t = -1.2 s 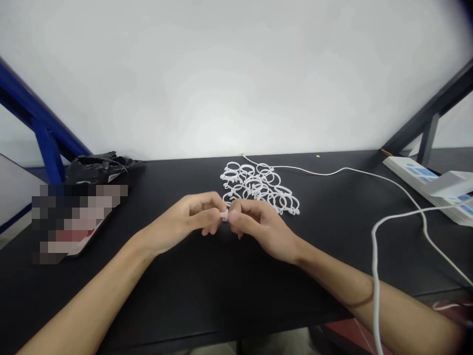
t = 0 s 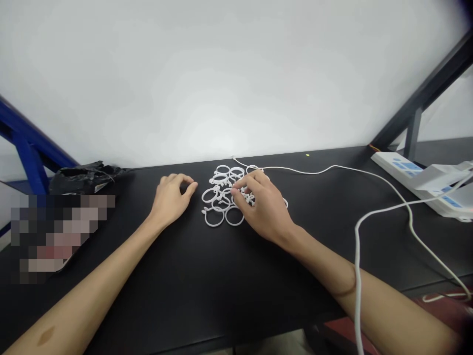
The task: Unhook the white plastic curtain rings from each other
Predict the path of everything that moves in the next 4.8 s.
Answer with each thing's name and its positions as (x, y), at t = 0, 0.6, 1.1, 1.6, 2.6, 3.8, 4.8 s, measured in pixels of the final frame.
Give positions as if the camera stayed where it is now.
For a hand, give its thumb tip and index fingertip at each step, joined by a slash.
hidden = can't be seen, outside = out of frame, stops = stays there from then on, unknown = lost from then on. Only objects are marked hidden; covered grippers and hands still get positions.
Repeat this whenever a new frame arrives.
white plastic curtain ring: hidden hidden hidden hidden (205, 184) (215, 189) (218, 203)
left hand: (196, 183)/(193, 184) (188, 189)/(185, 185) (189, 187)/(187, 183) (190, 187)/(189, 183) (195, 190)/(201, 188) (215, 191)/(219, 193) (235, 215)/(229, 200)
right hand: (235, 191)/(234, 193) (263, 164)/(264, 172) (258, 165)/(256, 174) (260, 164)/(257, 174) (263, 164)/(262, 180) (228, 194)/(228, 191) (224, 201)/(230, 204)

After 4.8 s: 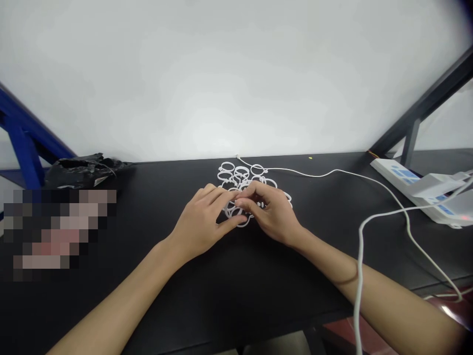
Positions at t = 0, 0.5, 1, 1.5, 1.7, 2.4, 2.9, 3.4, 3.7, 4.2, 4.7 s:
white plastic curtain ring: (211, 196) (211, 196) (211, 196) (211, 196) (211, 196) (211, 196) (211, 196) (211, 196) (211, 196) (207, 201) (222, 196)
white plastic curtain ring: (234, 204) (230, 202) (195, 184) (166, 179) (160, 180) (154, 183) stops
white plastic curtain ring: hidden hidden hidden hidden hidden (228, 198) (224, 202) (203, 187) (186, 187) (157, 187) (157, 187)
left hand: (245, 216)/(238, 200) (240, 211)/(237, 198) (203, 185)/(198, 177) (173, 180)/(171, 171) (169, 179)/(166, 167) (234, 208)/(233, 187) (233, 209)/(235, 191) (209, 190)/(209, 175) (175, 182)/(173, 168) (204, 193)/(204, 196) (224, 193)/(227, 196)
right hand: (235, 201)/(241, 204) (236, 203)/(236, 203) (273, 168)/(269, 164) (271, 174)/(265, 167) (269, 176)/(267, 173) (241, 196)/(236, 196) (240, 195)/(234, 198) (240, 194)/(236, 186) (240, 198)/(237, 190) (239, 198)/(237, 192) (234, 203)/(228, 200)

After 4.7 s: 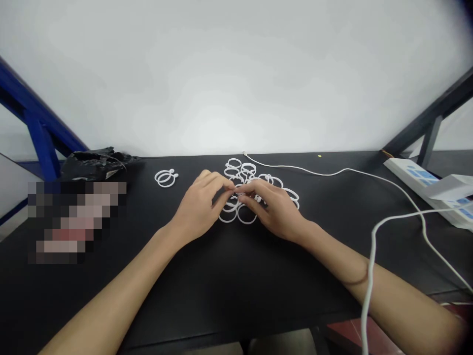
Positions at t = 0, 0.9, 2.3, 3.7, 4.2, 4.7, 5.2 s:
white plastic curtain ring: (230, 191) (229, 195) (171, 183) (171, 183) hidden hidden hidden
white plastic curtain ring: hidden hidden (228, 197) (225, 194) (172, 180) (169, 181) (165, 189)
left hand: (232, 189)/(235, 191) (242, 202)/(233, 186) (223, 187)/(227, 189) (233, 199)/(230, 182) (184, 178)/(171, 166) (182, 177)/(167, 165) (220, 187)/(222, 174)
right hand: (242, 199)/(236, 195) (246, 191)/(239, 182) (241, 202)/(232, 189) (243, 195)/(237, 182) (245, 193)/(241, 185) (246, 199)/(244, 193) (245, 194)/(243, 193)

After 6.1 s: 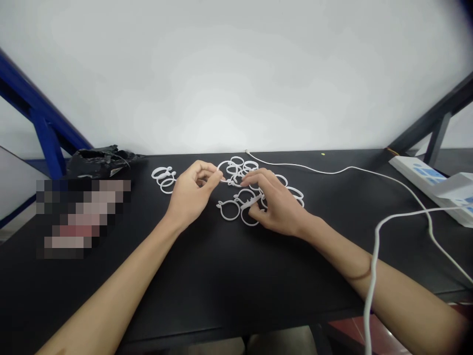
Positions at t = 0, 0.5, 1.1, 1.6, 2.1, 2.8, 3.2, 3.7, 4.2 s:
white plastic curtain ring: (230, 181) (237, 191) (237, 189) (231, 186) (177, 172) (174, 170) stops
white plastic curtain ring: (252, 202) (238, 232) (238, 232) (238, 232) (238, 232) (239, 202) (234, 201) (235, 199) (180, 168)
left hand: (222, 172)/(217, 175) (237, 183)/(231, 186) (244, 202)/(241, 178) (236, 193)/(236, 175) (182, 174)/(175, 160) (244, 208)/(242, 190) (242, 206)/(245, 190) (244, 207)/(246, 189) (186, 169)/(187, 157)
right hand: (255, 202)/(241, 188) (247, 189)/(246, 180) (250, 188)/(244, 185) (245, 191)/(242, 177) (254, 220)/(243, 216) (251, 201)/(252, 199) (244, 198)/(246, 197) (243, 194)/(248, 198) (249, 197)/(244, 196)

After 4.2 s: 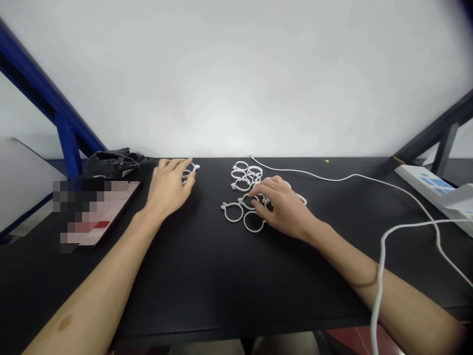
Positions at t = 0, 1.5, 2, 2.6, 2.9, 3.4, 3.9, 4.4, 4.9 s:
white plastic curtain ring: hidden (243, 196) (248, 200) (187, 177) (189, 179) (191, 182) stops
white plastic curtain ring: (234, 212) (234, 212) (234, 212) (230, 219) (245, 190) (242, 193) (244, 200) (184, 176) (185, 175)
white plastic curtain ring: (253, 222) (253, 222) (253, 222) (253, 222) (253, 222) (253, 222) (253, 222) (256, 217) (251, 207)
left hand: (194, 173)/(195, 161) (249, 203)/(241, 189) (255, 212)/(250, 191) (193, 181)/(190, 166) (235, 185)/(233, 177) (245, 202)/(245, 183) (248, 209)/(250, 191) (188, 180)/(183, 165) (252, 217)/(249, 187)
right hand: (254, 201)/(250, 200) (250, 204)/(250, 186) (251, 197)/(258, 201) (236, 231)/(235, 223) (247, 200)/(247, 197) (252, 199)/(249, 181) (253, 195)/(252, 200) (258, 210)/(256, 206) (255, 200)/(257, 202)

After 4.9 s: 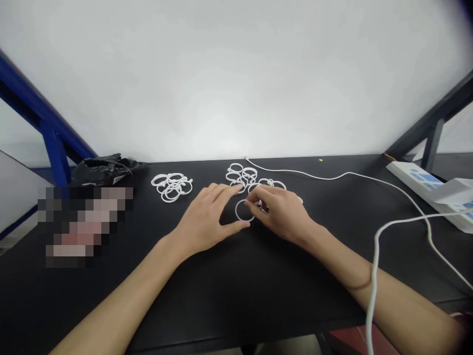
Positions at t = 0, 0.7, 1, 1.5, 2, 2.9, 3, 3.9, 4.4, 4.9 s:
white plastic curtain ring: (245, 210) (236, 202) (237, 205) (236, 208) (176, 176) (174, 180) (174, 180) hidden hidden hidden
white plastic curtain ring: hidden hidden hidden hidden hidden (235, 209) (233, 209) (193, 182) stops
white plastic curtain ring: hidden hidden hidden hidden hidden (227, 181) (227, 181) (231, 193) (231, 190) (228, 198)
left hand: (246, 220)/(243, 190) (240, 211)/(237, 190) (240, 216)/(240, 197) (241, 217)/(245, 203) (180, 180)/(176, 169) (237, 216)/(244, 195) (236, 217)/(242, 196) (194, 188)/(197, 170) (232, 209)/(229, 182) (235, 204)/(230, 185)
right hand: (249, 202)/(251, 205) (252, 190)/(243, 195) (244, 199)/(245, 203) (246, 201)/(250, 209) (243, 195)/(243, 185) (238, 200)/(236, 199) (238, 200)/(238, 202) (229, 204)/(229, 199) (236, 195)/(227, 185) (233, 197)/(233, 193)

